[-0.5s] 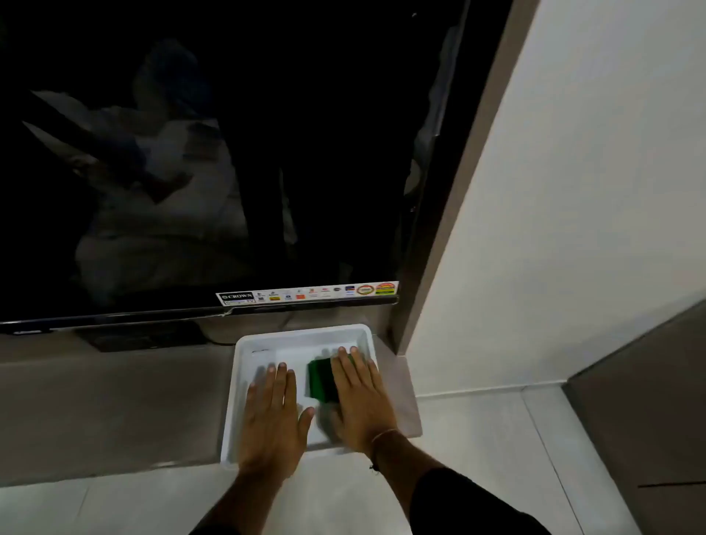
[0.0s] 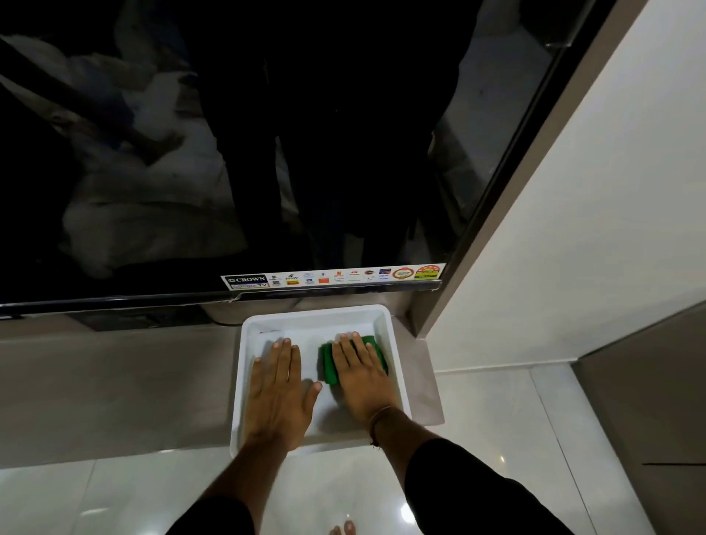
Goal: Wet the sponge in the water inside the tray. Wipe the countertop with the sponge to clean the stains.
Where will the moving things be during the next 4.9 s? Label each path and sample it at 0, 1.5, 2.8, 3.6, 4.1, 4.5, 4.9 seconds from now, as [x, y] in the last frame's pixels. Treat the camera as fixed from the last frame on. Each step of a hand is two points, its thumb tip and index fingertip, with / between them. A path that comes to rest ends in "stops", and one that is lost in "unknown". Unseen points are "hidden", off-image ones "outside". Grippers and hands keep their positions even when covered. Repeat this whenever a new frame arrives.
green sponge: [352, 360] outside outside outside outside outside outside
left hand: [316, 379]/[292, 347] outside outside outside outside outside outside
right hand: [340, 376]/[338, 335] outside outside outside outside outside outside

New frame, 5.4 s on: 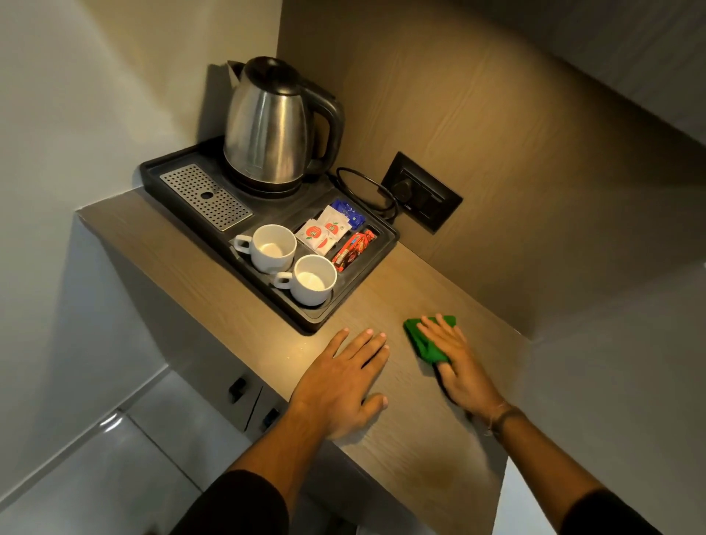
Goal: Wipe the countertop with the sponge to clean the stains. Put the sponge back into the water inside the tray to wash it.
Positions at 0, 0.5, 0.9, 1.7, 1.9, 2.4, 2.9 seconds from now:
green sponge: [430, 338] [454, 370] [461, 427] [419, 455] [327, 481] hidden hidden
left hand: [388, 392]/[386, 343] [388, 394]/[387, 344] [385, 393]/[385, 345] [342, 429]/[342, 365] [213, 512]/[213, 422] unknown
right hand: [443, 351]/[425, 316] [460, 394]/[450, 350] [463, 458]/[468, 404] [412, 477]/[424, 420] [324, 511]/[321, 444] unknown

